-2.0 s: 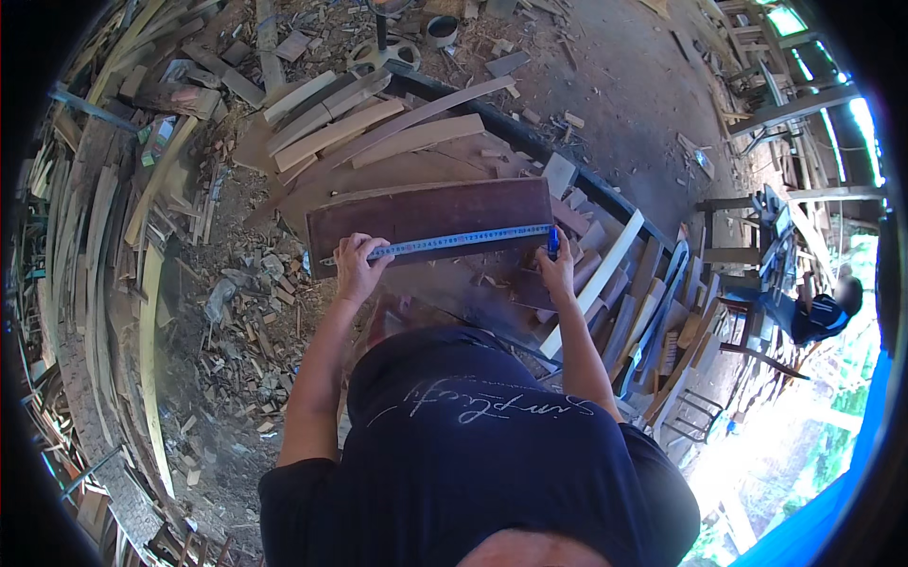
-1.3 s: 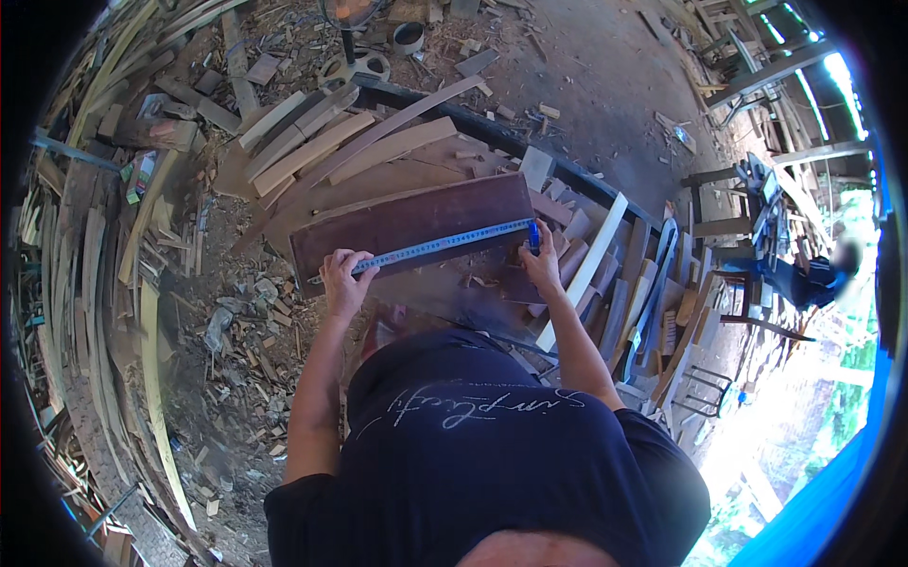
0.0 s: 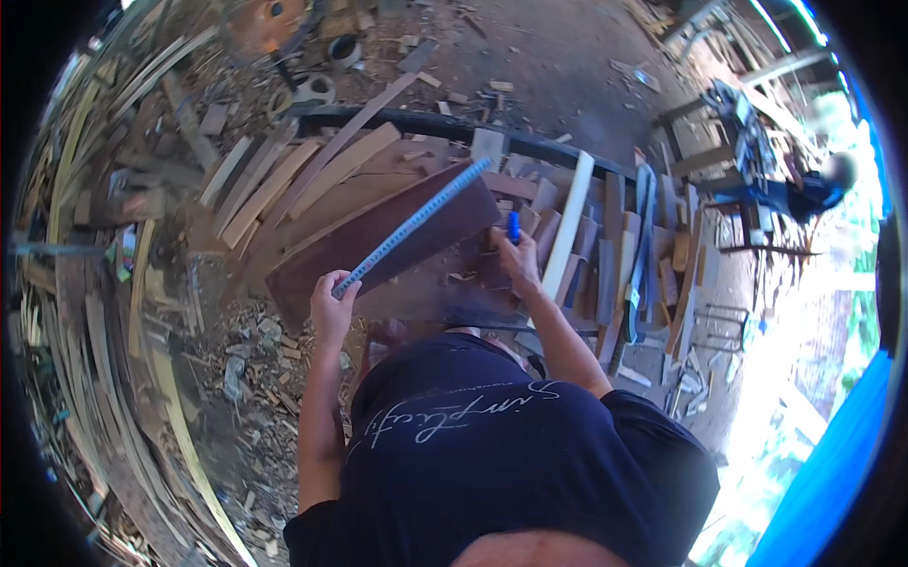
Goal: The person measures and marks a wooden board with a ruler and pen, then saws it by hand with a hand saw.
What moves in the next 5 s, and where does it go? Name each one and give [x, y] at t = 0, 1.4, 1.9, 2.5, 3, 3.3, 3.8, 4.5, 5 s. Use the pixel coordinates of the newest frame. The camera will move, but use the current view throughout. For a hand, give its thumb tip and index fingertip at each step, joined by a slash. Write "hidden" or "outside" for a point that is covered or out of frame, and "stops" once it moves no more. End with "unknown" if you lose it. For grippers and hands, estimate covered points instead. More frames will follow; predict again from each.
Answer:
dark reddish-brown wooden board: [386, 241] [386, 241] [386, 241] [386, 241] [401, 252] [390, 245] [396, 242] [392, 234] [392, 234]
metal ruler: [411, 224] [644, 256] [644, 256] [644, 256] hidden hidden hidden hidden hidden
blue marker pen: [512, 228] [599, 273] [567, 261] [586, 259] [530, 281] [520, 295] [479, 291] [348, 260] [425, 280]
light wooden strip: [566, 232] [566, 232] [562, 240] [570, 243] [504, 248] [499, 259] [449, 241] [307, 237] [325, 248]
left hand: [359, 281]/[350, 274] [655, 436]/[638, 432] [557, 545]/[643, 446] [333, 300]/[310, 285] [287, 283]/[299, 285] [266, 268]/[278, 279] [272, 266]/[285, 270] [320, 240]/[329, 234] [330, 252]/[327, 247]
right hand: [496, 231]/[498, 238] [592, 273]/[601, 276] [552, 261]/[574, 262] [562, 262]/[587, 265] [504, 286]/[528, 282] [494, 300]/[518, 296] [462, 300]/[475, 292] [346, 278]/[354, 269] [400, 268]/[412, 278]

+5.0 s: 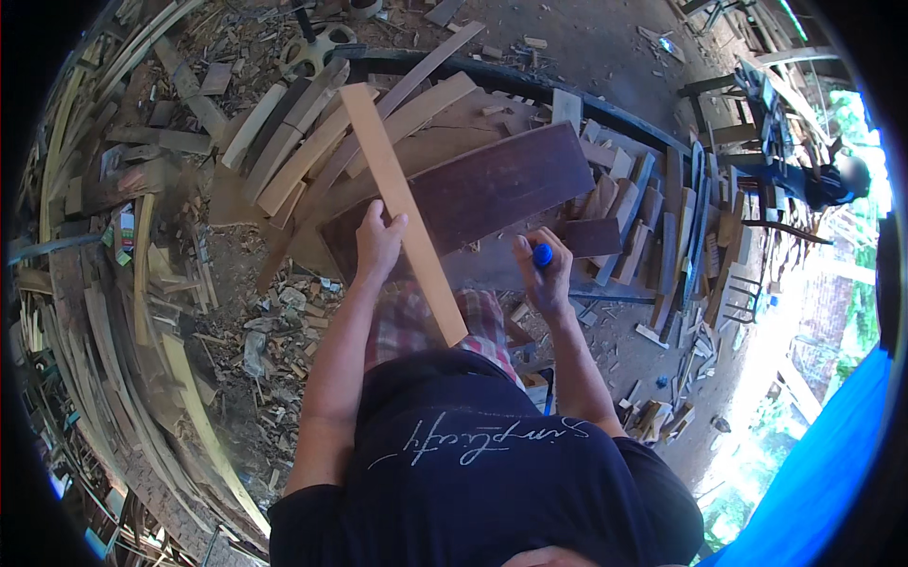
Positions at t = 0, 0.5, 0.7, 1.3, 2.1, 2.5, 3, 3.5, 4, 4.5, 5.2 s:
blue marker pen: [541, 254] [532, 272] [524, 276] [523, 276] [533, 260] [497, 226] [453, 198] [445, 193] [482, 258] [452, 196] [473, 250]
right hand: [515, 240]/[521, 250] [515, 262]/[521, 268] [507, 269]/[515, 271] [507, 270]/[515, 273] [523, 244]/[515, 250] [487, 211]/[478, 210] [433, 194]/[437, 181] [427, 193]/[431, 182] [464, 257]/[464, 248] [433, 198]/[436, 184] [456, 252]/[455, 237]

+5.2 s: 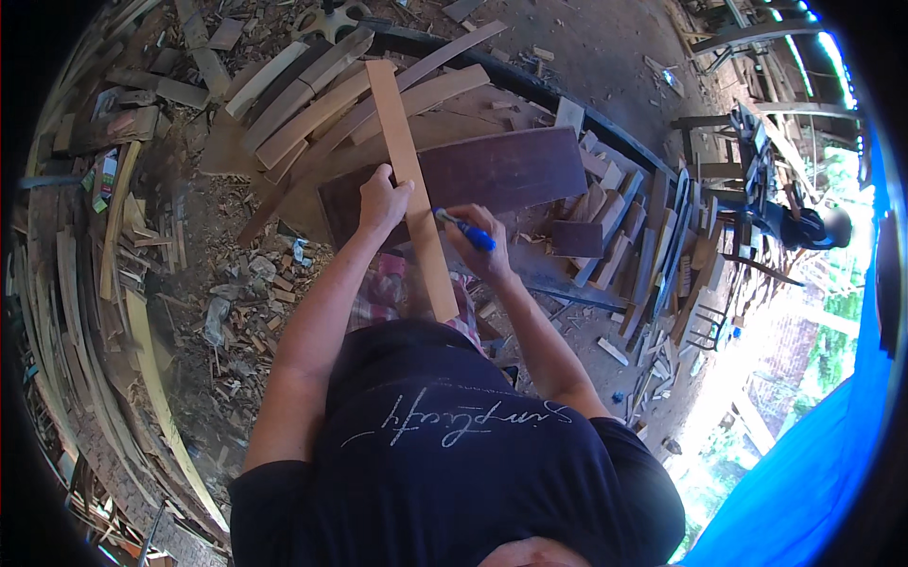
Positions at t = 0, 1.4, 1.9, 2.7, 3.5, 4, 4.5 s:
blue marker pen: [467, 230] [528, 300] [545, 305] [553, 234] [651, 245] [680, 258] [670, 264]
light wooden strip: [411, 189] [250, 107] [241, 105] [274, 88] stops
blue marker cap: hidden hidden hidden [547, 222] [589, 230] [619, 256] [631, 263]
left hand: [407, 182]/[397, 179] [247, 100]/[249, 88] [265, 105]/[258, 101] [554, 230]/[558, 224] [592, 228]/[584, 228] [622, 259]/[612, 250] [632, 261]/[626, 259]
right hand: [450, 229]/[451, 215] [512, 294]/[516, 286] [530, 293]/[525, 295] [546, 243]/[532, 226] [649, 237]/[635, 246] [701, 244]/[680, 255] [704, 254]/[686, 267]

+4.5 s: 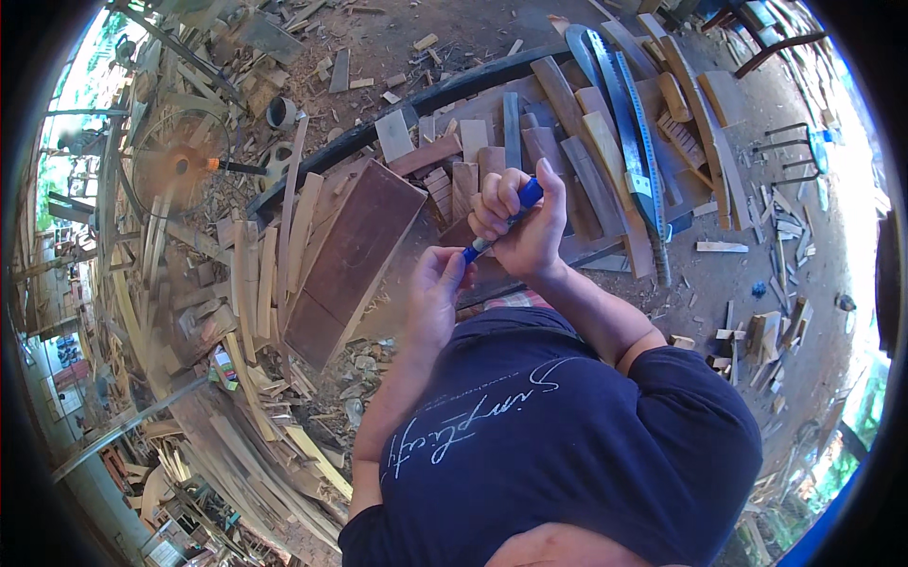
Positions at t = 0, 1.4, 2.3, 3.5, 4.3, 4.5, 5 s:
dark reddish-brown wooden board: [353, 259] [353, 259] [353, 259] [353, 259] [350, 266] [346, 274] [280, 297]
blue marker pen: [504, 221] [557, 183] [650, 117] hidden hidden hidden hidden
hand saw: [626, 137] [626, 137] [620, 131] [628, 132] [568, 91] [550, 103] [507, 57]
blue marker cap: [470, 254] [526, 182] hidden hidden hidden hidden hidden
left hand: [459, 256]/[463, 253] [480, 216]/[483, 210] [450, 259]/[451, 262] [425, 262]/[438, 270] [379, 262]/[387, 261] [369, 267]/[370, 268] [298, 323]/[294, 324]
right hand: [549, 157]/[519, 209] [595, 169]/[586, 182] [652, 201]/[661, 202] [632, 202]/[650, 193] [595, 178]/[607, 173] [577, 177]/[587, 169] [557, 173]/[563, 167]

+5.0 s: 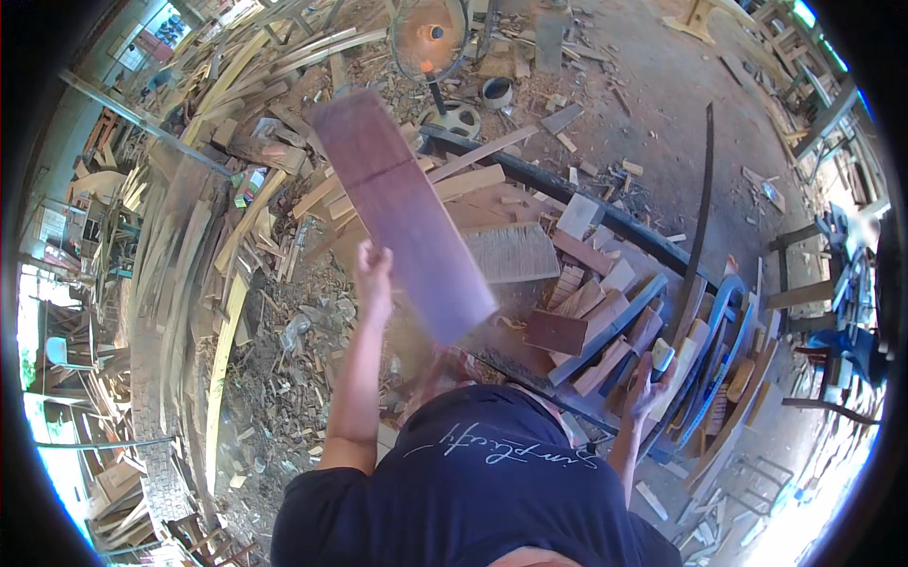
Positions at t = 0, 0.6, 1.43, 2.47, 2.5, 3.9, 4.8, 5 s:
dark reddish-brown wooden board: [403, 215] [466, 255] [474, 252] [489, 248] [490, 250] [482, 246] [468, 243] [470, 244]
hand saw: [697, 262] [614, 261] [505, 269] [498, 248] [498, 239] [501, 253] [502, 259] [499, 215]
left hand: [392, 246]/[383, 242] [441, 222]/[435, 228] [496, 220]/[490, 222] [491, 221]/[483, 226] [490, 221]/[482, 226] [492, 219]/[486, 225] stops
right hand: [650, 357]/[654, 357] [607, 376]/[612, 373] [506, 357]/[518, 353] [491, 347]/[507, 340] [491, 336]/[506, 329] [500, 334]/[512, 336] [500, 350]/[514, 352] [502, 303]/[515, 306]

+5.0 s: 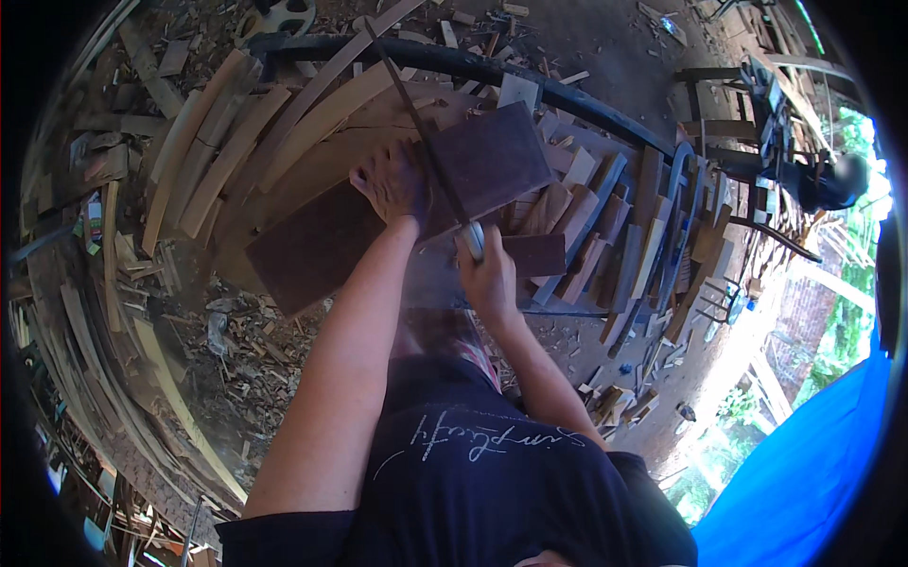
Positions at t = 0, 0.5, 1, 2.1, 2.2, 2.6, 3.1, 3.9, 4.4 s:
hand saw: [428, 145] [433, 164] [431, 165] [467, 207] [458, 200] [448, 208] [444, 205] [464, 237] [461, 223]
left hand: [405, 150]/[402, 151] [406, 148]/[400, 151] [404, 145]/[399, 148] [411, 159]/[388, 136] [412, 158]/[388, 135] [408, 161]/[389, 139] stops
right hand: [465, 254]/[480, 251] [474, 270]/[488, 270] [474, 272]/[488, 273] [495, 305]/[508, 300] [489, 297]/[503, 291] [482, 303]/[495, 301] [479, 293]/[491, 296] [492, 323]/[503, 326] [495, 318]/[507, 320]

